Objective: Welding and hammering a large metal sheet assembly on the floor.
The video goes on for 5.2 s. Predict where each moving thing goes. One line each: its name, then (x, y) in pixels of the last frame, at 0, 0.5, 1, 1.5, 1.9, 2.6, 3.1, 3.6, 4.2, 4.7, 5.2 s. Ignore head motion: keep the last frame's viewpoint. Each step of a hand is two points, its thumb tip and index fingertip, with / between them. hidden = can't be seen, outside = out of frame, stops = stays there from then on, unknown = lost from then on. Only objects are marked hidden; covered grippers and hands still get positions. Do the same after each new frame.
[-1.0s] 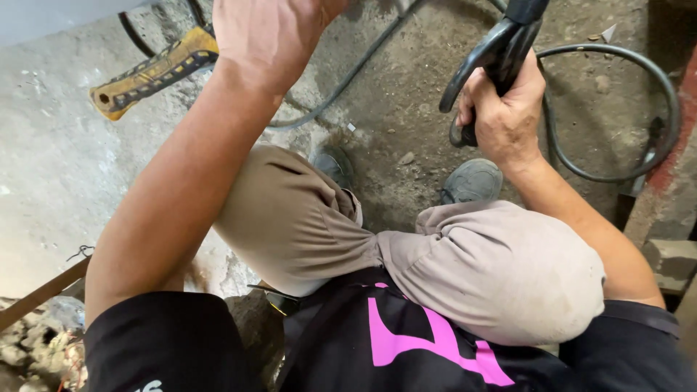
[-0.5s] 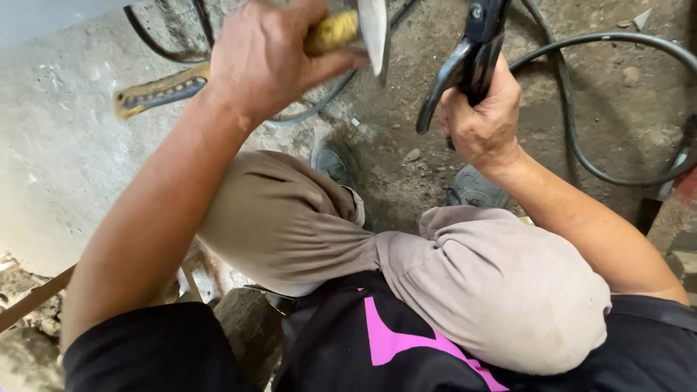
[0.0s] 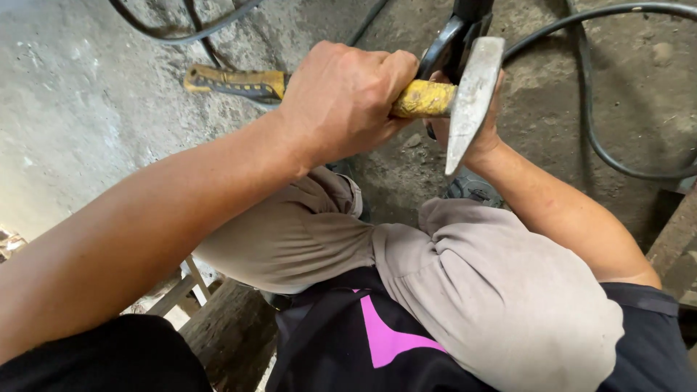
yellow-handled hammer: (348, 93) (344, 95) (342, 94) (342, 92) (343, 91) (344, 90) (342, 91) (342, 90) (339, 86) (274, 16) (253, 29)
black welding electrode holder: (457, 44) (451, 47) (451, 46) (450, 41) (451, 41) (456, 39) (454, 40) (454, 38) (456, 39) (505, 23) (482, 44)
left hand: (416, 117)/(394, 85) (413, 119)/(388, 84) (411, 116)/(385, 81) (410, 114)/(385, 81) (411, 114)/(386, 80) (412, 113)/(384, 83) (415, 114)/(385, 80) (416, 115)/(388, 74) (415, 114)/(388, 78) outside outside/(327, 5)
right hand: (424, 97)/(445, 78) (424, 90)/(427, 85) (418, 99)/(422, 88) (414, 99)/(423, 87) (416, 97)/(422, 92) (419, 98)/(421, 98) (416, 103)/(422, 89) (419, 91)/(420, 92) (426, 84)/(438, 61) (474, 22)/(478, 40) (460, 49)/(464, 56)

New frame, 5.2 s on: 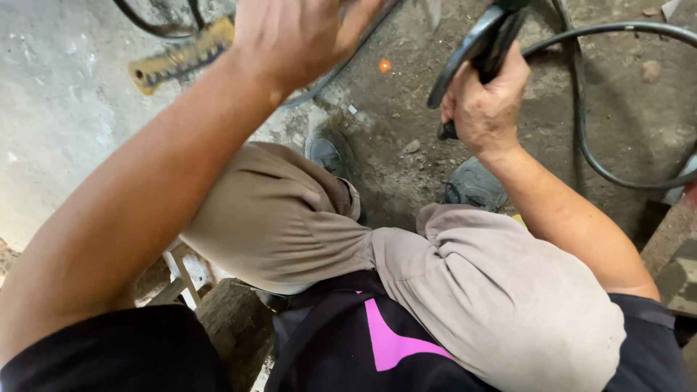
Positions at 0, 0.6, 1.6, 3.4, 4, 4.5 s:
yellow-handled hammer: (261, 24) (355, 73) (354, 73) (290, 16) (362, 70) (361, 70)
black welding electrode holder: (487, 49) (450, 39) (443, 40) (480, 48) (451, 43) (450, 40)
left hand: outside/(337, 4) (405, 94)/(404, 68) (400, 93)/(391, 67) (362, 1)/outside (419, 94)/(404, 65) (414, 91)/(399, 68)
right hand: (465, 53)/(469, 60) (420, 106)/(444, 82) (410, 106)/(441, 82) (454, 53)/(458, 53) (418, 94)/(450, 79) (416, 93)/(439, 83)

